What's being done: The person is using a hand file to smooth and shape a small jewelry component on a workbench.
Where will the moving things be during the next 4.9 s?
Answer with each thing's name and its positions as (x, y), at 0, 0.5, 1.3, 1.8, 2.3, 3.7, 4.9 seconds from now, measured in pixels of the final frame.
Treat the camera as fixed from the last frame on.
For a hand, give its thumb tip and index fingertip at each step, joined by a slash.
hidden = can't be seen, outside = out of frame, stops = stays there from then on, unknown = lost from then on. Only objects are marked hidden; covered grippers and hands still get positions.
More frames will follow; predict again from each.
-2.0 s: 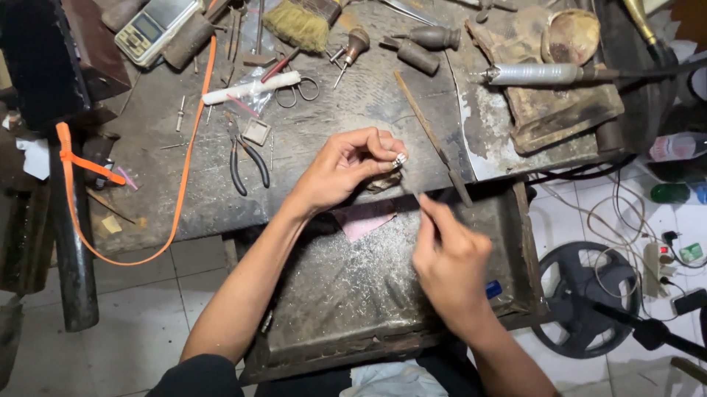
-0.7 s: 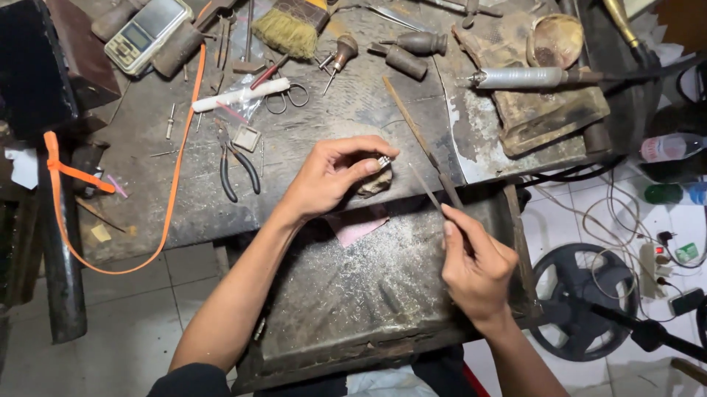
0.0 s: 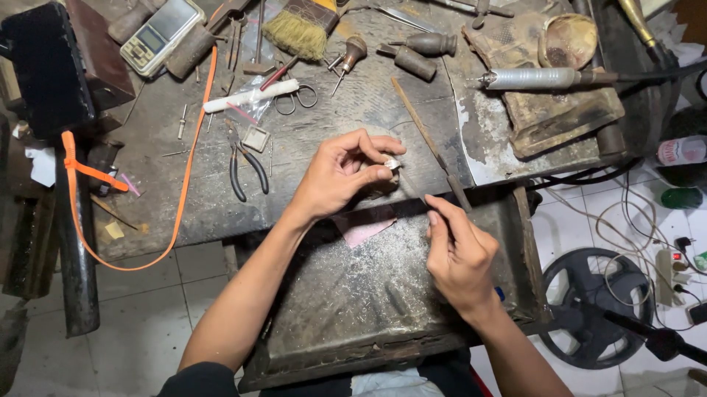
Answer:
thin metal needle file: (412, 187) (405, 183) (408, 188) (392, 162) (400, 175) (394, 160) (404, 190)
left hand: (391, 172)/(381, 164) (392, 167)/(394, 162) (393, 167)/(392, 166) (391, 166)/(390, 165) (391, 166)/(390, 165) (392, 164)/(392, 166) (387, 162)/(353, 141)
right hand: (438, 213)/(425, 199) (423, 208)/(410, 196) (434, 222)/(421, 214) (408, 180)/(397, 174) (412, 196)/(401, 190) (409, 178)/(398, 174) (427, 232)/(412, 206)

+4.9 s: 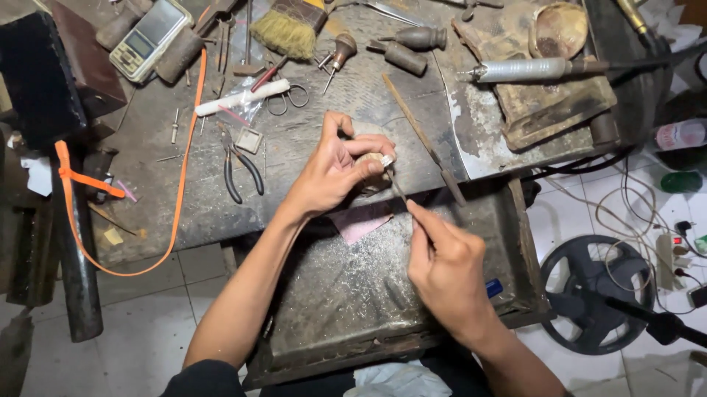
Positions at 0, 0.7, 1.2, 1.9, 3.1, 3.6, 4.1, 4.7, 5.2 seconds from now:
thin metal needle file: (399, 189) (397, 185) (386, 163) (386, 162) (386, 158) (377, 155) (394, 174) (398, 191) (384, 161)
left hand: (381, 161)/(347, 141) (380, 165)/(351, 140) (383, 163)/(353, 138) (385, 168)/(354, 142) (384, 164)/(358, 139) (381, 164)/(358, 122) (387, 172)/(382, 169) stops
right hand: (423, 229)/(407, 204) (415, 223)/(402, 206) (406, 191)/(394, 175) (406, 183)/(393, 172) (401, 188)/(392, 176) (400, 188)/(389, 174) (406, 202)/(394, 190) (415, 220)/(402, 206) (402, 188)/(390, 177)

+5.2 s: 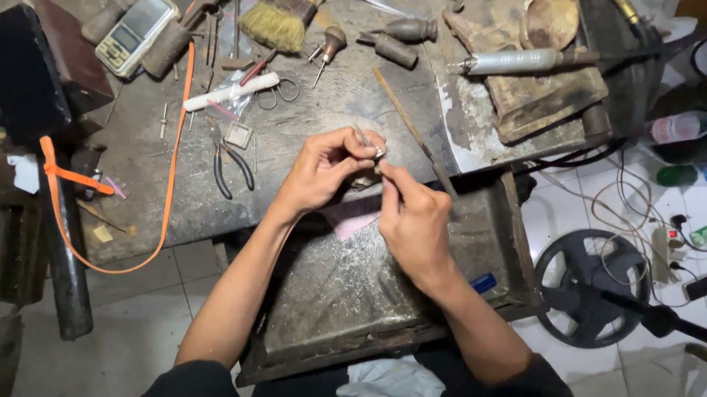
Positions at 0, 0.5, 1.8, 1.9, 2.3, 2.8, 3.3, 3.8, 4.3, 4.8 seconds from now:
thin metal needle file: (371, 153) (383, 176) (373, 152) (372, 151) (387, 173) (386, 176) (378, 157) (389, 185) (376, 156) (390, 181)
right hand: (389, 181)/(378, 170) (391, 199)/(381, 186) (392, 184)/(378, 171) (392, 184)/(379, 171) (399, 202)/(388, 190) (404, 209)/(394, 193) (395, 187)/(386, 172) (405, 225)/(394, 208) (396, 187)/(384, 172) (411, 218)/(395, 203)

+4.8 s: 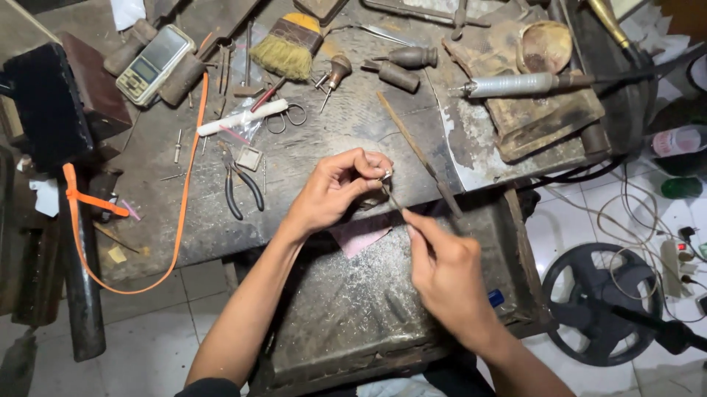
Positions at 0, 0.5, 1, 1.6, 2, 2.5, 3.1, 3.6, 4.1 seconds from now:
thin metal needle file: (394, 201) (382, 174) (390, 188) (386, 182) (377, 169) (389, 199) (383, 179) (383, 182) (394, 204)
left hand: (383, 183)/(376, 182) (384, 184)/(377, 183) (380, 182)/(379, 176) (379, 183)/(378, 177) (375, 178)/(347, 149) (375, 180)/(345, 152) stops
right hand: (416, 237)/(400, 222) (405, 207)/(392, 197) (405, 211)/(392, 200) (398, 198)/(384, 191) (392, 194)/(384, 187) (400, 225)/(392, 215) (397, 202)/(388, 196) (396, 209)/(389, 201) (405, 231)/(398, 222)

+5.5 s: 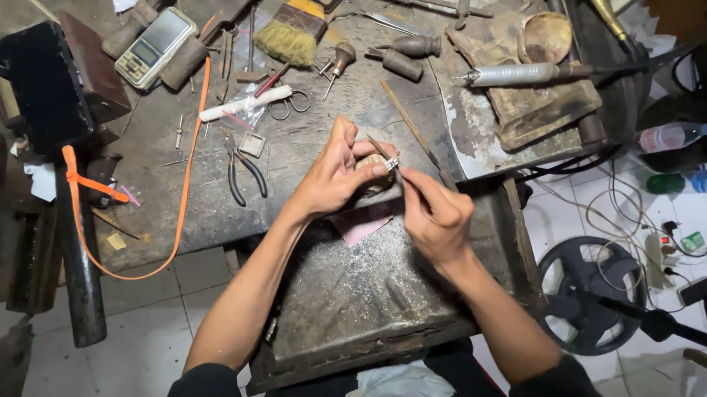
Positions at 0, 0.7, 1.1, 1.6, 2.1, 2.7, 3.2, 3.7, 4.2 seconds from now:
thin metal needle file: (388, 160) (387, 158) (387, 158) (402, 181) (402, 184) (395, 181) (397, 177) (386, 154) (381, 149)
left hand: (384, 167)/(356, 146) (384, 166)/(357, 145) (383, 167)/(357, 145) (385, 165)/(357, 146) (384, 167)/(356, 148) (383, 167)/(356, 146) (383, 164)/(357, 143) (386, 169)/(392, 159) (383, 165)/(382, 162)
right hand: (405, 180)/(399, 180) (401, 178)/(393, 176) (405, 173)/(398, 171) (410, 196)/(405, 192) (412, 201)/(405, 196) (405, 197)/(396, 190) (406, 195)/(399, 192) (401, 173)/(396, 170) (405, 177)/(393, 169)

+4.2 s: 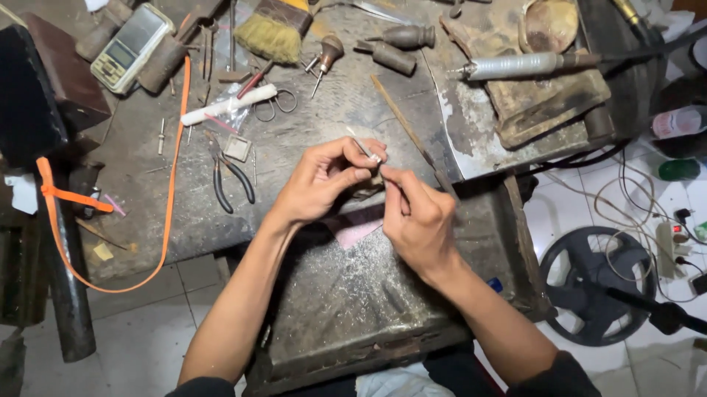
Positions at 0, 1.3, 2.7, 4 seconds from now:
thin metal needle file: (368, 153) (387, 192) (397, 186) (381, 167)
left hand: (370, 172)/(368, 168) (377, 174)/(375, 172) (369, 177)/(369, 145) (372, 169)/(345, 140)
right hand: (394, 182)/(380, 175) (401, 215)/(394, 207) (420, 214)/(411, 206) (393, 184)/(384, 182)

